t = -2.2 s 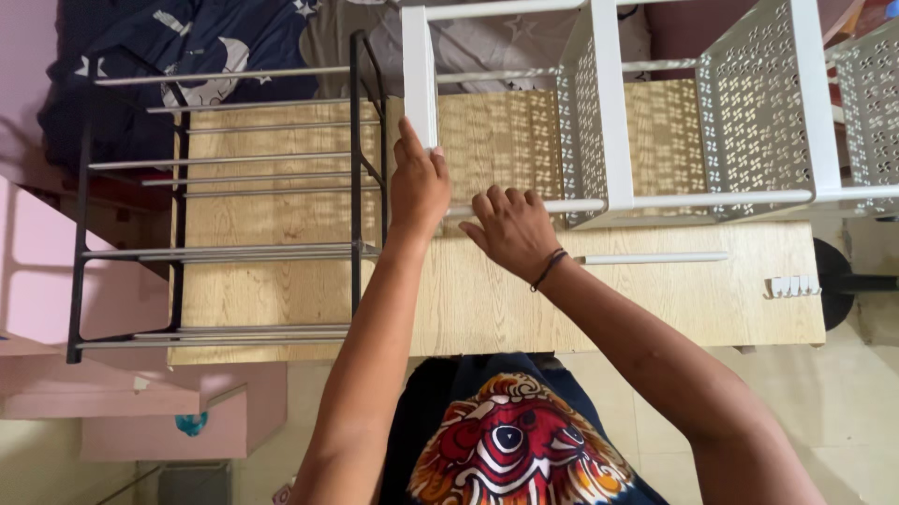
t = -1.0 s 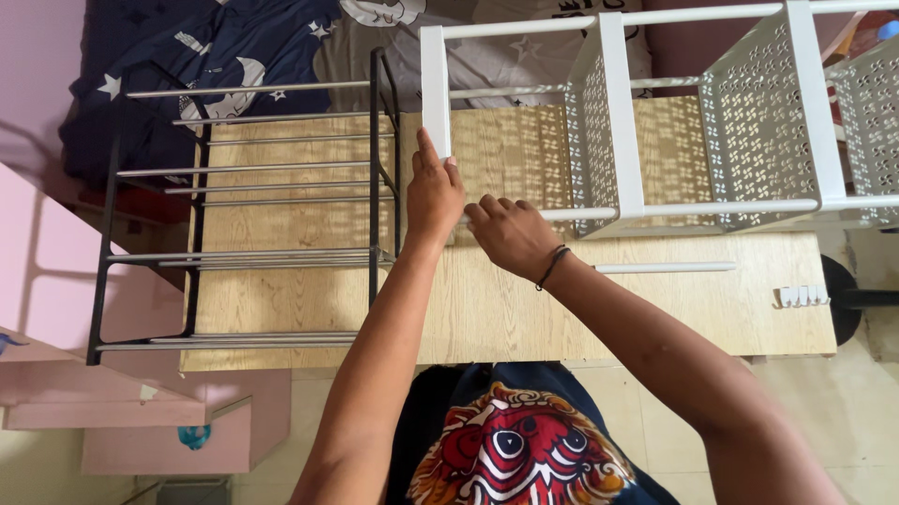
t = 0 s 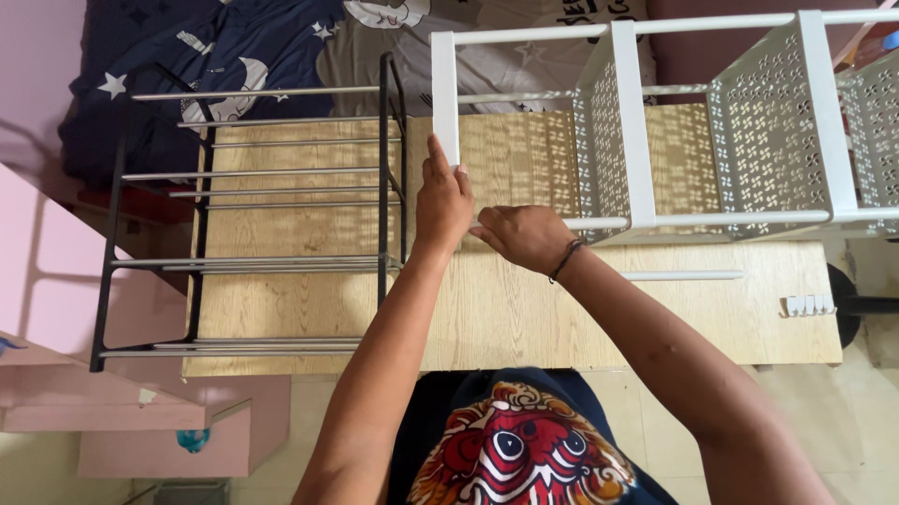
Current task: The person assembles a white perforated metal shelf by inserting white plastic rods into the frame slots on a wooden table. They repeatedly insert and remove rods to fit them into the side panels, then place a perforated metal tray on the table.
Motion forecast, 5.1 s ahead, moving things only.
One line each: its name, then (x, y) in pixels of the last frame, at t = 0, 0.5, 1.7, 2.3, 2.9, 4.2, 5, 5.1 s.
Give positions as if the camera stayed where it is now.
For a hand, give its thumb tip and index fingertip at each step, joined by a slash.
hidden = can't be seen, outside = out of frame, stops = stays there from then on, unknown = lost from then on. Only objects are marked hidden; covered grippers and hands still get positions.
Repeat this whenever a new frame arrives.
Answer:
right hand: (474, 233)/(493, 227) (497, 232)/(524, 225) (515, 232)/(532, 223) (510, 226)/(544, 236) (519, 237)/(529, 222) (511, 234)/(506, 216) (500, 212)/(529, 241) (500, 219)/(528, 242)

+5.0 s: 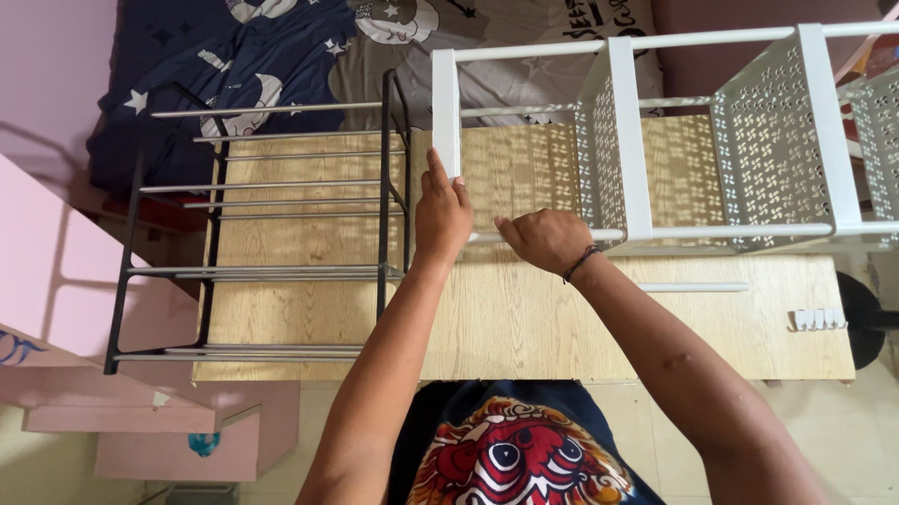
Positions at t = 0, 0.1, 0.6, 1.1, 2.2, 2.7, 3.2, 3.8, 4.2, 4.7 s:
right hand: (499, 221)/(528, 250) (499, 228)/(527, 252) (504, 242)/(512, 232) (500, 245)/(527, 241) (508, 243)/(512, 233) (498, 239)/(521, 237) (496, 232)/(525, 250) (504, 244)/(515, 232) (501, 243)/(519, 236) (494, 240)/(525, 249)

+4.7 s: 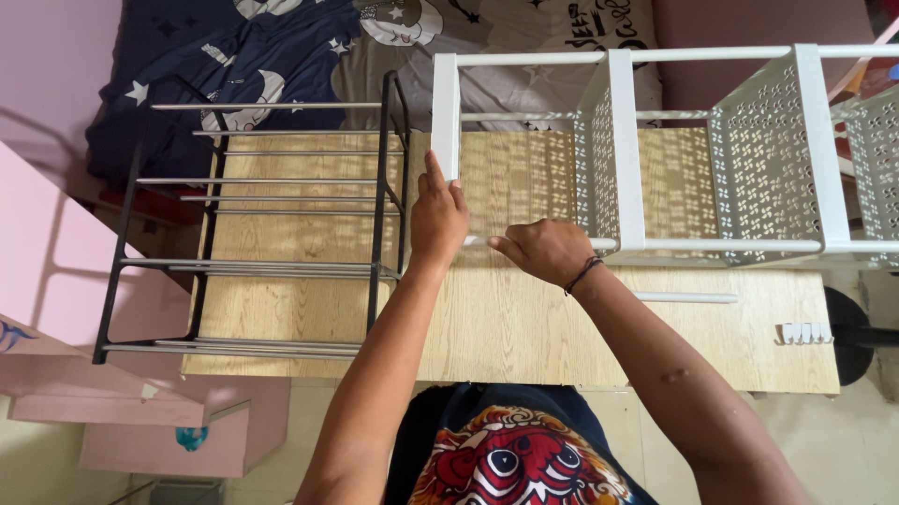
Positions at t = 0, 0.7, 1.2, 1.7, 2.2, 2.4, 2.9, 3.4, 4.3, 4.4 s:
right hand: (492, 243)/(522, 253) (503, 246)/(506, 234) (496, 245)/(519, 241) (491, 236)/(526, 259) (497, 242)/(513, 241) (499, 244)/(512, 239) (488, 257)/(511, 239) (485, 241)/(523, 256) (493, 244)/(515, 244) (492, 246)/(511, 237)

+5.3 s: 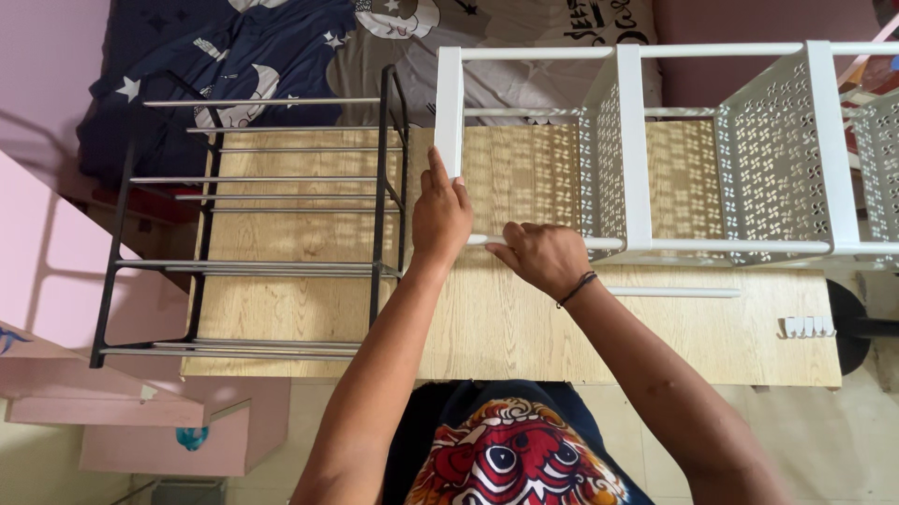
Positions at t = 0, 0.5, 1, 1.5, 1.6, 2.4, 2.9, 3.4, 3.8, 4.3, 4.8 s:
right hand: (487, 248)/(519, 249) (485, 241)/(521, 260) (497, 250)/(505, 236) (497, 252)/(502, 235) (492, 256)/(504, 238) (486, 234)/(513, 256) (494, 243)/(509, 236) (492, 249)/(506, 232) (490, 238)/(518, 249) (489, 248)/(508, 241) (498, 247)/(507, 237)

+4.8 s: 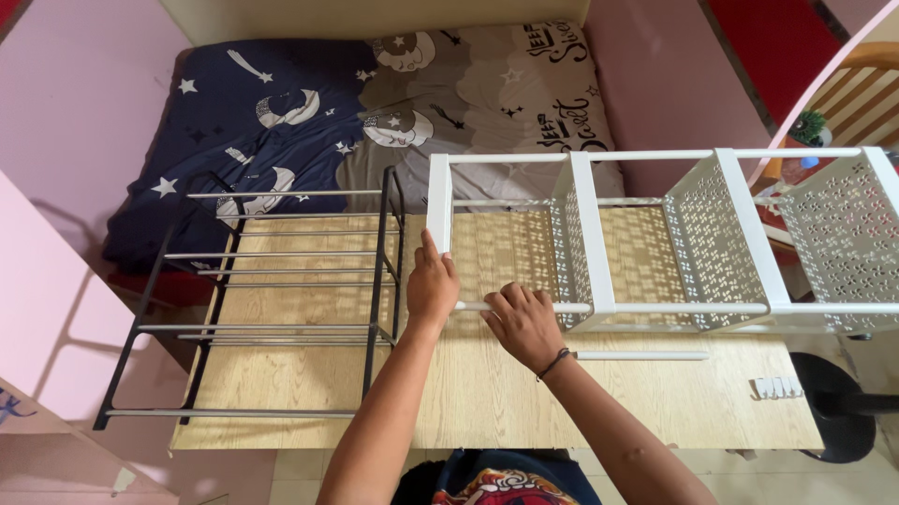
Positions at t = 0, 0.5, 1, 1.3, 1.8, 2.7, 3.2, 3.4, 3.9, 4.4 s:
white plastic rod: (518, 307) (519, 307) (521, 313) (523, 315) (527, 311) (537, 337) (513, 355) (507, 370) (503, 389) (498, 400)
left hand: (446, 256)/(422, 233) (448, 257)/(423, 231) (444, 256)/(419, 230) (440, 246)/(420, 231) (500, 308)/(494, 286) (520, 345)/(498, 361) (501, 360)/(479, 384) (500, 373)/(479, 393) (499, 395)/(478, 401) (479, 406)/(459, 415)
right hand: (484, 312)/(491, 303) (481, 311)/(500, 312) (485, 316)/(508, 318) (488, 318)/(509, 320) (499, 316)/(503, 308) (589, 310)/(594, 265) (583, 321)/(597, 264) (579, 327)/(582, 279) (517, 394)/(513, 376) (514, 405)/(516, 385)

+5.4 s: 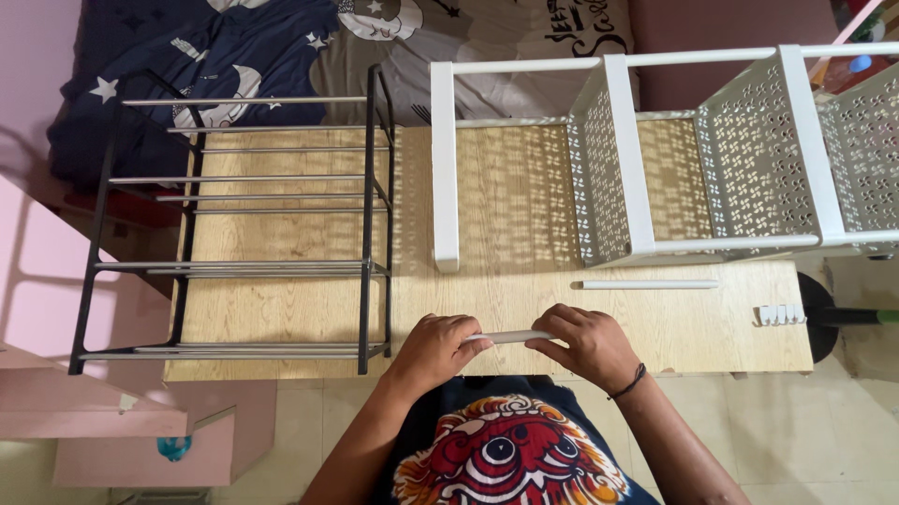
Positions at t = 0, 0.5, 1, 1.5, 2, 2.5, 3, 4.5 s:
white plastic rod: (506, 337) (507, 341) (509, 343) (509, 346) (510, 345) (524, 343) (606, 321) (623, 292)
left hand: (492, 345)/(472, 341) (492, 354)/(479, 337) (493, 345)/(472, 348) (493, 361)/(482, 342) (494, 352)/(483, 348) (507, 352)/(497, 341) (575, 331)/(573, 317) (592, 298)/(589, 292)
right hand: (530, 343)/(539, 331) (531, 347)/(537, 330) (533, 347)/(540, 336) (536, 351)/(545, 341) (537, 349)/(541, 336) (555, 351)/(560, 338) (636, 330)/(633, 314) (643, 297)/(645, 273)

